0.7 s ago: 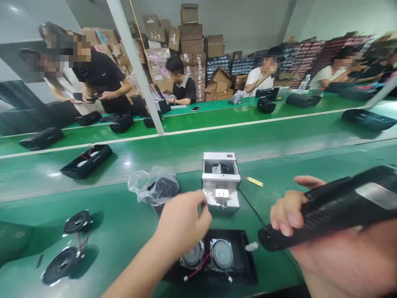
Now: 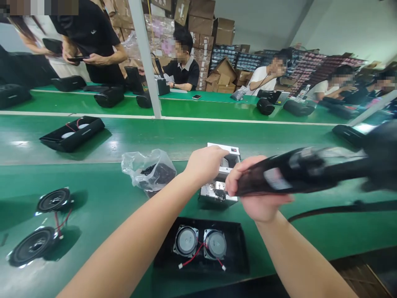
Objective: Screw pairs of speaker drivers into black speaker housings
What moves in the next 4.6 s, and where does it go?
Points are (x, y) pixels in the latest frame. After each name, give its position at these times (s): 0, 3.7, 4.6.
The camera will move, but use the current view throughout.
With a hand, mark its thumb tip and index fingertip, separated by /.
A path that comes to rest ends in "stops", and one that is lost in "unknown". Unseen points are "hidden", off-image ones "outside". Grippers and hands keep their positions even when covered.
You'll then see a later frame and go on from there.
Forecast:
black electric screwdriver: (292, 172) (270, 183) (266, 177)
left hand: (220, 159)/(226, 155) (185, 241)/(195, 238) (189, 250)/(197, 238)
right hand: (294, 206)/(236, 173) (357, 163)/(266, 152) (302, 188)/(248, 156)

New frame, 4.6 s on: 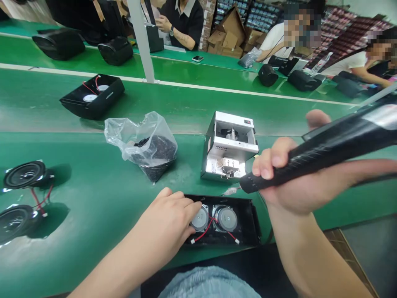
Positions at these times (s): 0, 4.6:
black electric screwdriver: (323, 149) (264, 192)
right hand: outside/(288, 119) (302, 214)/(225, 186)

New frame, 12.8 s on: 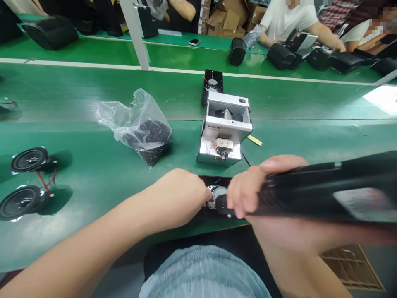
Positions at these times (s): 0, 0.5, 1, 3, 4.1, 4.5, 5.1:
black electric screwdriver: hidden hidden (304, 209) hidden hidden (258, 213) (260, 215)
left hand: (194, 199)/(192, 208) (185, 192)/(191, 191) (197, 206)/(192, 214) (195, 214)/(199, 221) (185, 199)/(195, 194) (191, 200)/(194, 198) (189, 200)/(195, 195)

